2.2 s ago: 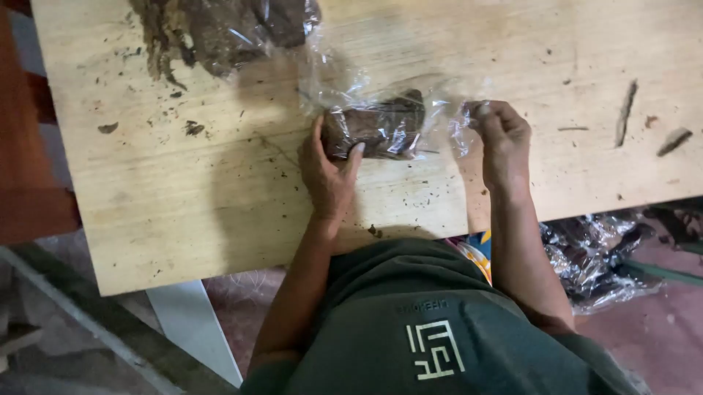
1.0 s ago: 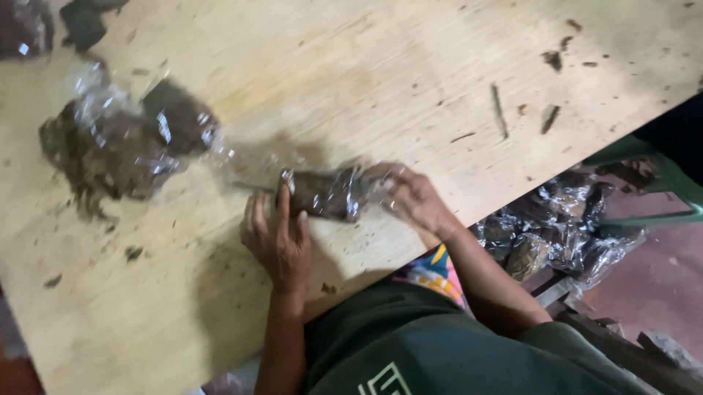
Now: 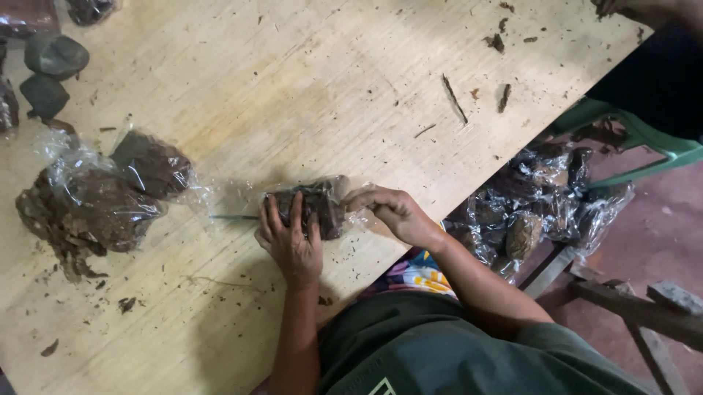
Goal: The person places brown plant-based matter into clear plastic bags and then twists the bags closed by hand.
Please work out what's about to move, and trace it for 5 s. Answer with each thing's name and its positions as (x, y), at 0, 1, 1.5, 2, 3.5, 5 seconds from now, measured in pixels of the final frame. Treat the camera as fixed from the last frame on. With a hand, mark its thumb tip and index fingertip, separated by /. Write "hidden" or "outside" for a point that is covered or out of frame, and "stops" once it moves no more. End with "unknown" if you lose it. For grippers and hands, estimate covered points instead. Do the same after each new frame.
clear plastic bag of brown leaves: (308, 212) (311, 210) (308, 213) (308, 212) (311, 221) (264, 223)
left hand: (314, 214)/(299, 194) (317, 219)/(299, 197) (314, 217)/(296, 196) (314, 218)/(296, 197) (299, 219)/(282, 200) (268, 223)/(274, 221)
right hand: (374, 208)/(345, 205) (365, 204)/(353, 188) (345, 206)/(346, 177) (338, 211)/(339, 184) (324, 243)/(329, 215) (297, 242)/(287, 234)

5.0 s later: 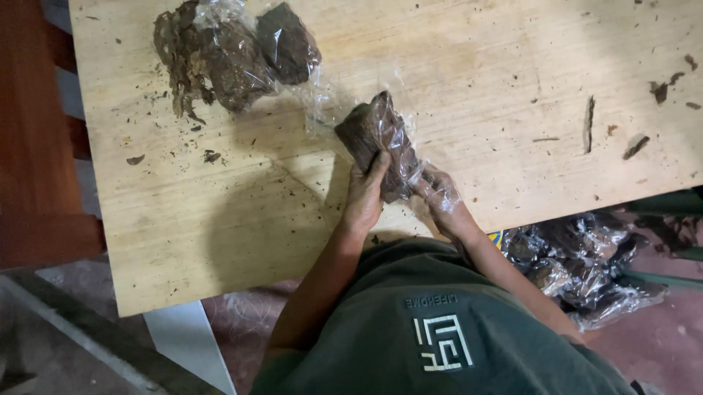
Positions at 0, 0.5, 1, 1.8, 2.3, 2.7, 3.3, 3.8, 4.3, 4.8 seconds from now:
clear plastic bag of brown leaves: (381, 144) (402, 139) (412, 139) (397, 148) (381, 149) (337, 139) (386, 136) (416, 181) (412, 176) (400, 116)
left hand: (388, 145)/(389, 146) (393, 150)/(393, 142) (429, 170)/(412, 158) (421, 149)/(414, 143) (406, 154)/(399, 149) (357, 122)/(360, 126) (398, 125)/(401, 117) (437, 172)/(433, 128) (426, 171)/(419, 162) (381, 71)/(395, 70)
right hand: (402, 174)/(391, 164) (408, 165)/(411, 163) (418, 160)/(426, 158) (417, 172)/(413, 185) (411, 174)/(405, 165) (525, 134)/(528, 113) (444, 100)/(423, 100) (407, 156)/(395, 156) (390, 146)/(379, 131) (397, 124)/(416, 79)

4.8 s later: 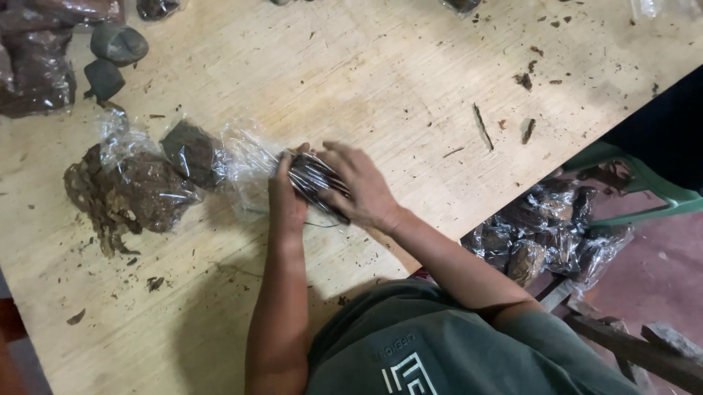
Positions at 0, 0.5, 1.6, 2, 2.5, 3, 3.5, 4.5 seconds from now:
left hand: (287, 152)/(301, 145) (303, 149)/(300, 161) (304, 148)/(309, 145) (307, 147)/(315, 151) (300, 145)/(318, 155) (291, 156)/(304, 170) (298, 150)/(316, 162) (297, 153)/(311, 165)
right hand: (315, 194)/(316, 151) (316, 207)/(311, 169) (319, 207)/(310, 173) (319, 211)/(311, 176) (323, 214)/(318, 178) (324, 214)/(318, 179) (309, 215)/(304, 182) (317, 215)/(305, 181)

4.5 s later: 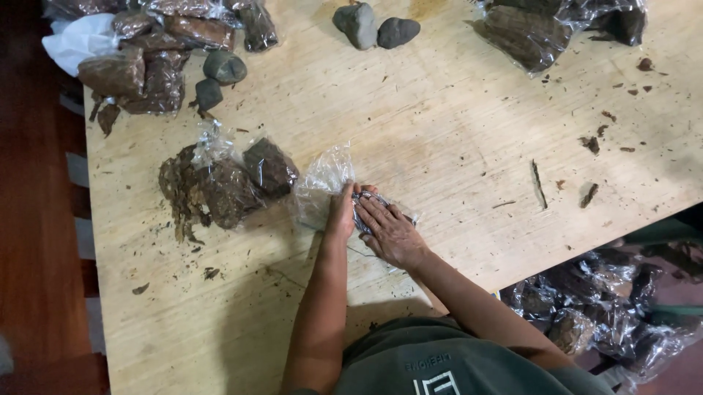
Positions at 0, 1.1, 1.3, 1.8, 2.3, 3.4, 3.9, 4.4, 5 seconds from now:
clear plastic bag of brown leaves: (373, 217) (381, 289) (378, 290) (366, 286) (356, 303) (387, 193) (438, 284) (400, 264) (362, 242)
left hand: (353, 181)/(364, 194) (394, 235)/(394, 262) (392, 235)/(399, 265) (377, 229)/(370, 255) (380, 255)/(365, 284) (395, 215)/(393, 208) (400, 274)/(404, 265) (379, 255)/(382, 246) (360, 232)/(355, 221)
right hand: (360, 240)/(355, 207) (381, 186)/(375, 191) (392, 161)/(386, 166) (352, 217)/(340, 215) (381, 218)/(373, 191) (423, 237)/(417, 262) (399, 253)/(404, 262) (372, 239)/(368, 248) (368, 234)/(367, 233)

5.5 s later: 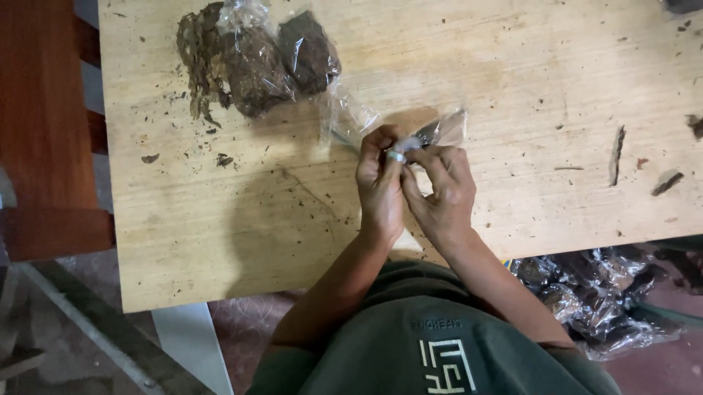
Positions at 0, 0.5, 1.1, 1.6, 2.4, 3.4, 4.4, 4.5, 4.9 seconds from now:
clear plastic bag of brown leaves: (431, 137) (420, 150) (416, 186) (430, 183) (438, 183) (421, 108) (421, 116) (418, 117) (401, 119)
left hand: (399, 145)/(393, 130) (414, 154)/(399, 133) (437, 155)/(435, 115) (444, 154)/(437, 120) (446, 184)/(443, 185) (443, 128)/(421, 89) (429, 110)/(413, 76) (418, 107)/(406, 73) (400, 121)/(391, 115)
right hand: (408, 165)/(410, 156) (424, 163)/(423, 160) (438, 151)/(436, 148) (456, 143)/(456, 140) (485, 124)/(490, 116) (458, 145)/(452, 139) (430, 137)/(442, 134) (424, 141)/(438, 135) (395, 170)/(400, 147)

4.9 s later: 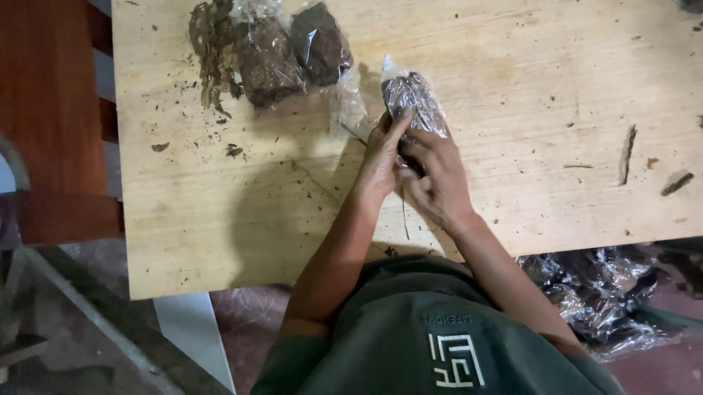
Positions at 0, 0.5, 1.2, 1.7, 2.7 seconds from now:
clear plastic bag of brown leaves: (413, 115) (445, 165) (456, 208) hidden hidden
left hand: (412, 117)/(402, 111) (454, 194)/(438, 170) (448, 219)/(447, 207) outside (296, 180)/(248, 165)
right hand: (405, 166)/(411, 143) (462, 164)/(460, 162) (497, 159)/(487, 164) (501, 162)/(489, 162) (492, 166)/(485, 167)

